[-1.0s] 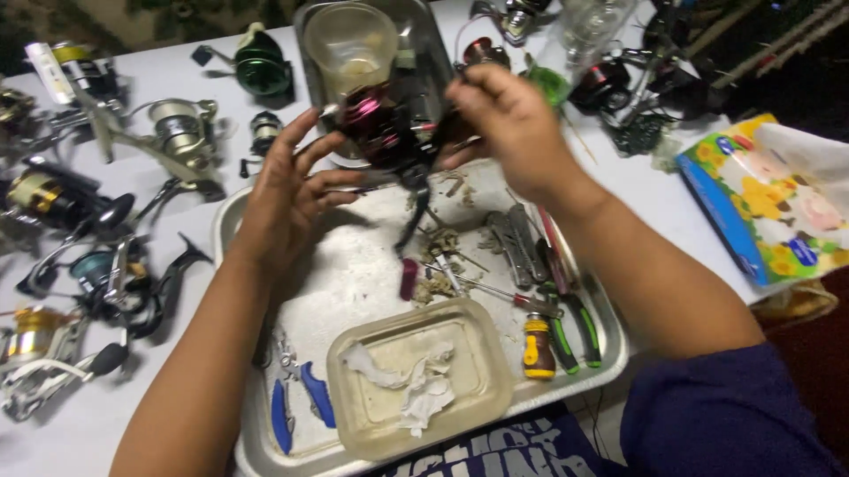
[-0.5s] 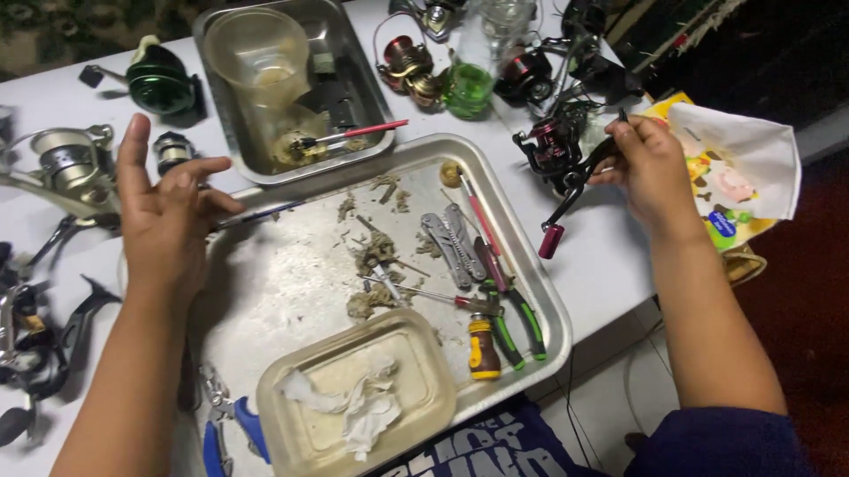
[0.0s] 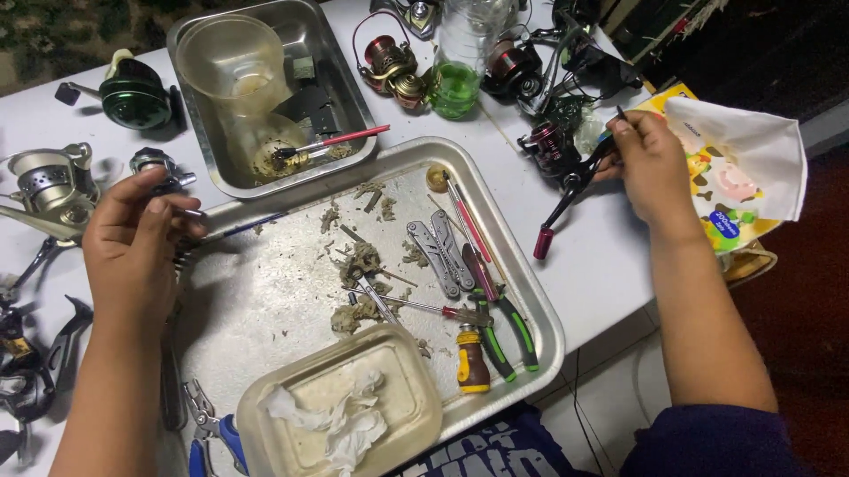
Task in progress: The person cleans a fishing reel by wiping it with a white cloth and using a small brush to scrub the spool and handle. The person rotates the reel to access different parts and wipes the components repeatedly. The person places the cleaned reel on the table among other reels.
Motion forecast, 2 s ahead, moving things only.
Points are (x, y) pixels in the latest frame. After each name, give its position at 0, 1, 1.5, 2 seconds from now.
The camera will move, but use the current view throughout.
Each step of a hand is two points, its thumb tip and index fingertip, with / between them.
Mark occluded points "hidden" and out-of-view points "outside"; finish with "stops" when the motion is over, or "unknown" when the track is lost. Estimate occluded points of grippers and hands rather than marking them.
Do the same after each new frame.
black and magenta fishing reel: (558, 155) hidden hidden (379, 129)
left hand: (163, 200)/(162, 177) outside (150, 450)/(153, 408) (146, 471)/(129, 427)

